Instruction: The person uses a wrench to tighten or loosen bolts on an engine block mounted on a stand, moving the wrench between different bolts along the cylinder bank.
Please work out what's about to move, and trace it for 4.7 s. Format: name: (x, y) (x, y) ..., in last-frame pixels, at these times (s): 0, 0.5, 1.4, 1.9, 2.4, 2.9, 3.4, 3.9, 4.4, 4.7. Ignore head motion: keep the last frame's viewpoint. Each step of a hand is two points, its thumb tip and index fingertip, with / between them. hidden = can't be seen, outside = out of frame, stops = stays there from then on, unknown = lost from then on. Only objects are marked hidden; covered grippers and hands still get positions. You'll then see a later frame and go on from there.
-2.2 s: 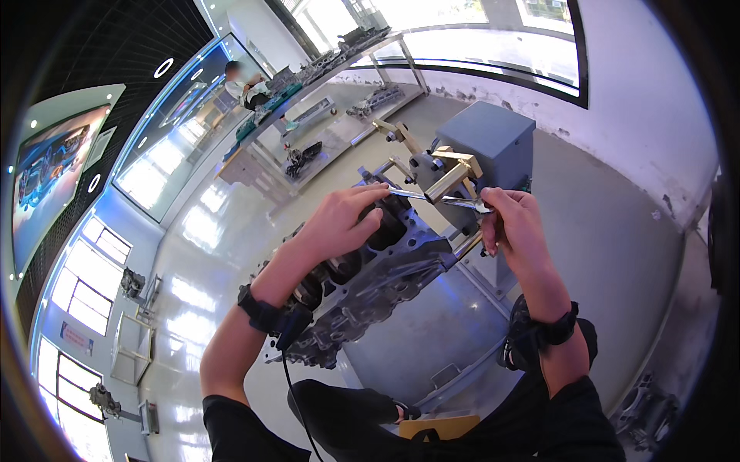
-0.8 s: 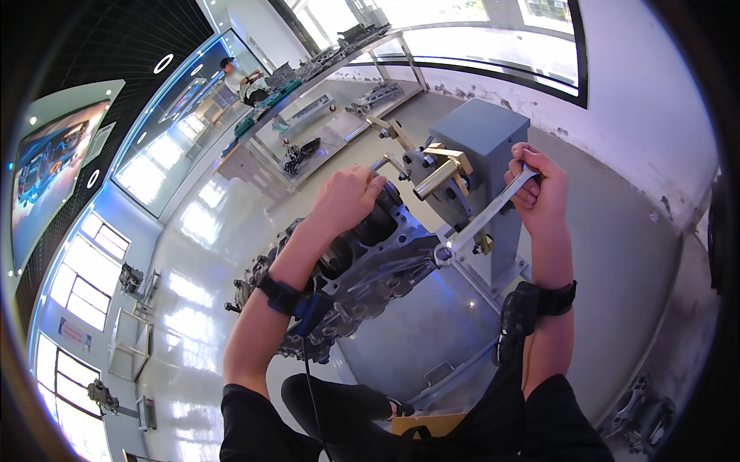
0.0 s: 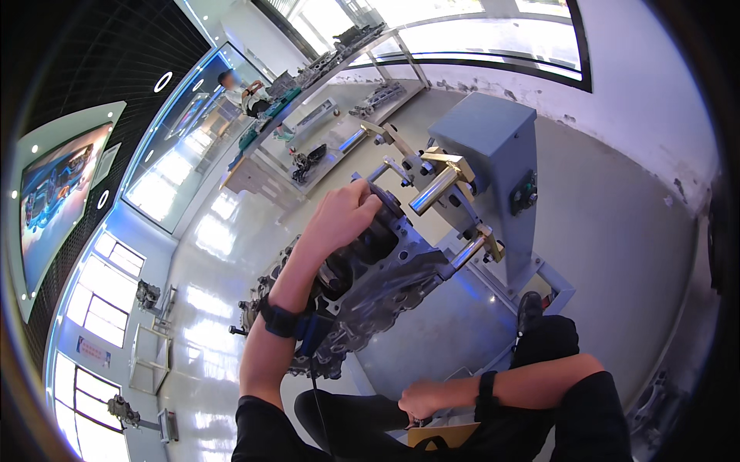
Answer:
silver combination wrench: hidden hidden hidden hidden hidden hidden (408, 188) (398, 219) (369, 242) (364, 248)
left hand: (376, 190)/(361, 203) (381, 190)/(365, 208) (378, 193)/(367, 205) (379, 195)/(367, 210) (380, 188)/(368, 208) (380, 191)/(370, 208) (387, 189)/(376, 199) (375, 171)/(378, 199) (382, 183)/(383, 191) (387, 182)/(384, 192)
right hand: (417, 414)/(417, 412) (427, 407)/(427, 399) (428, 400)/(429, 396) (431, 399)/(430, 396) (431, 399)/(430, 396) (429, 395)/(428, 391) (468, 235)/(444, 240) (397, 238)/(388, 250) (353, 308)/(349, 283) (346, 316)/(337, 296)

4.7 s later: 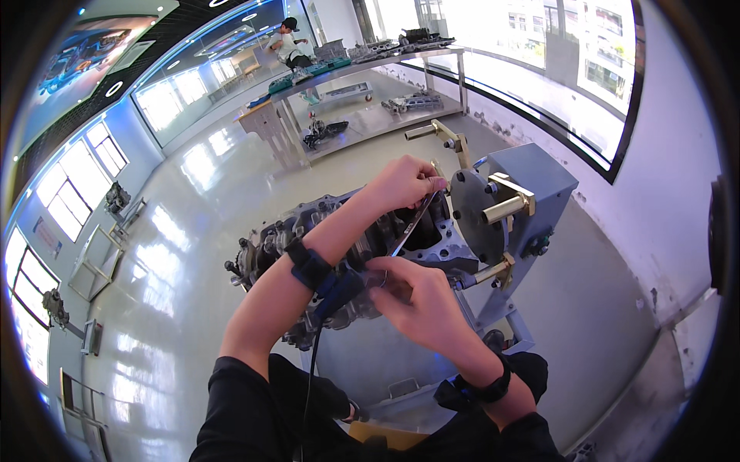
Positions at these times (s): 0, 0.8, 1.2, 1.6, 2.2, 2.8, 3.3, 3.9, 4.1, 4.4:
silver combination wrench: (408, 232) (486, 194) (485, 194) (494, 183) (428, 224) (398, 228) (409, 225) (401, 229) (412, 228) (484, 200)
left hand: (445, 182)/(435, 190) (440, 180)/(436, 194) (439, 184)/(436, 196) (444, 160)/(438, 191) (430, 154)/(432, 191) (433, 162)/(432, 192) (430, 174)/(429, 193) (434, 185)/(434, 193) stops
right hand: (377, 292)/(373, 268) (531, 194)/(535, 182) (542, 187)/(536, 180) (545, 185)/(531, 184) (406, 259)/(398, 246) (377, 280)/(373, 259) (383, 272)/(384, 254) (360, 276)/(367, 252) (383, 266)/(384, 251) (528, 199)/(509, 194)

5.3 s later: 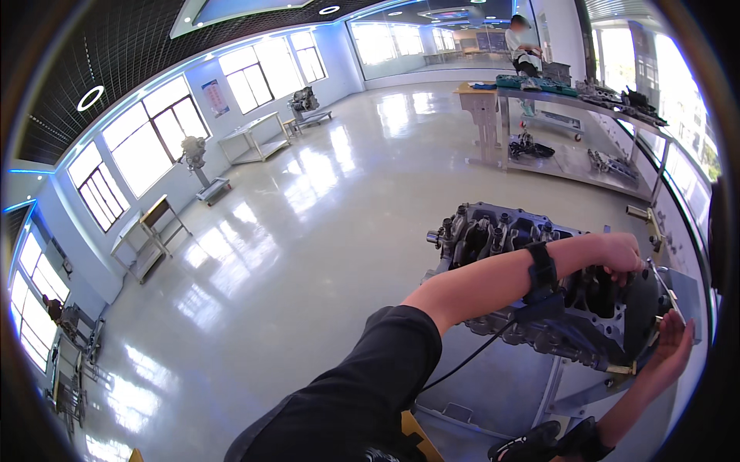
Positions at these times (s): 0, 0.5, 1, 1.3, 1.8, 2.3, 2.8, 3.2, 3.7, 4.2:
silver combination wrench: (666, 291) (586, 309) (613, 289) (612, 293) (614, 294) (656, 301) (664, 295) (629, 299) stops
right hand: (687, 322)/(683, 311) (584, 307)/(589, 299) (596, 310)/(601, 289) (587, 311)/(593, 289) (580, 312)/(593, 302) (677, 324)/(678, 315) (693, 322)/(689, 312) (616, 314)/(627, 301) (590, 318)/(601, 307) (606, 320)/(608, 305)

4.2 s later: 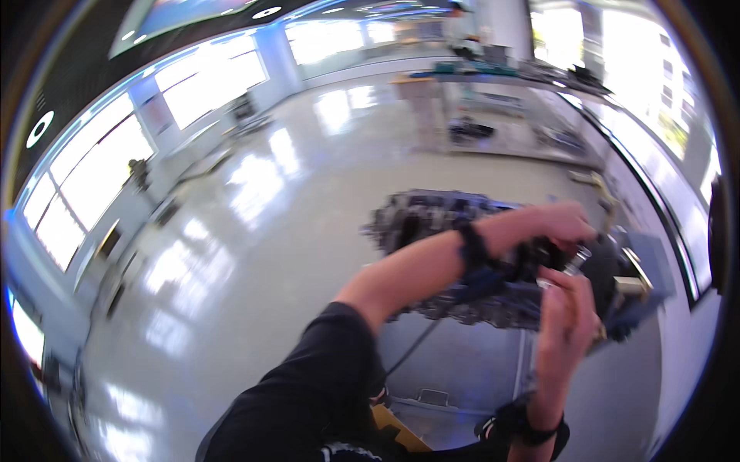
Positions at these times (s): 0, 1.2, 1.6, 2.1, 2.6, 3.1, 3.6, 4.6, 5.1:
silver combination wrench: (573, 264) (545, 259) (591, 272) (617, 257) (615, 259) (613, 261) (650, 261) (533, 261) (540, 254)
left hand: (591, 237)/(577, 248) (589, 240)/(576, 245) (589, 237)/(574, 242) (587, 231)/(570, 238) (591, 227)/(572, 238) (591, 218)/(575, 235) (594, 211)/(576, 234) (583, 222)/(573, 238) (580, 219)/(574, 235)
right hand: (554, 290)/(555, 274) (507, 277)/(520, 258) (613, 288)/(594, 275) (657, 271)/(651, 265) (656, 273)/(650, 268) (652, 283)/(648, 272) (671, 284)/(661, 281) (490, 284)/(518, 279) (491, 276)/(519, 271)

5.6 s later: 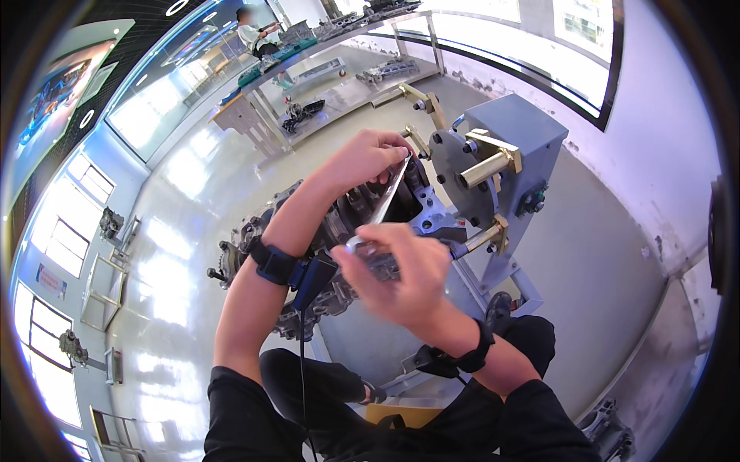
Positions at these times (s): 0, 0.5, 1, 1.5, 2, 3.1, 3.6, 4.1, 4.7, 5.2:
silver combination wrench: (385, 202) (466, 151) (435, 174) (396, 201) (408, 193) (479, 145) (490, 134) (488, 136) (480, 142) (482, 144)
left hand: (406, 153)/(413, 157) (408, 146)/(406, 160) (401, 123)/(407, 154) (404, 149)/(408, 160) (405, 150)/(408, 160) (403, 142)/(405, 157) (415, 153)/(397, 165) (413, 151)/(392, 167) (415, 144)/(392, 165) (421, 145)/(389, 169)
right hand: (337, 255)/(362, 235) (526, 136)/(513, 133) (441, 185)/(464, 177) (367, 233)/(395, 227) (371, 236)/(390, 219) (562, 155)/(546, 134) (566, 155)/(555, 138) (561, 155)/(550, 140) (558, 155)/(544, 142) (558, 156)/(544, 143)

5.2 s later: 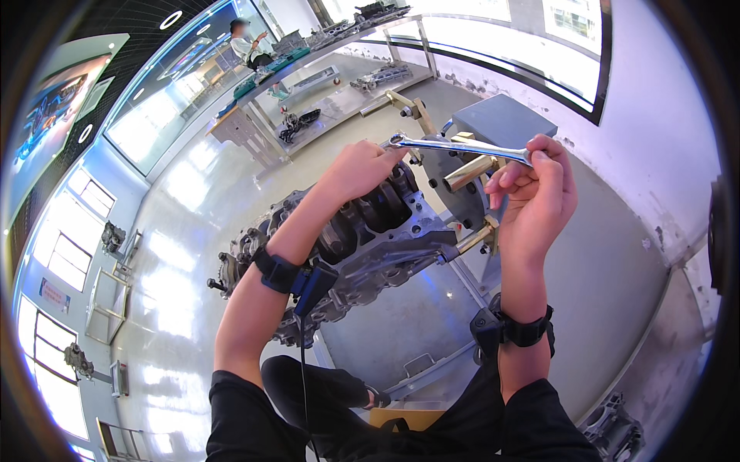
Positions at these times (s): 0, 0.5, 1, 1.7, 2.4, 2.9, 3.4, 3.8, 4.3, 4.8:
left hand: (408, 150)/(378, 175) (403, 158)/(378, 175) (405, 159)/(383, 177) (406, 153)/(381, 176) (405, 157)/(383, 177) (411, 153)/(395, 169) (406, 151)/(390, 169) (410, 153)/(388, 173) (411, 154)/(383, 171) (408, 149)/(381, 172)

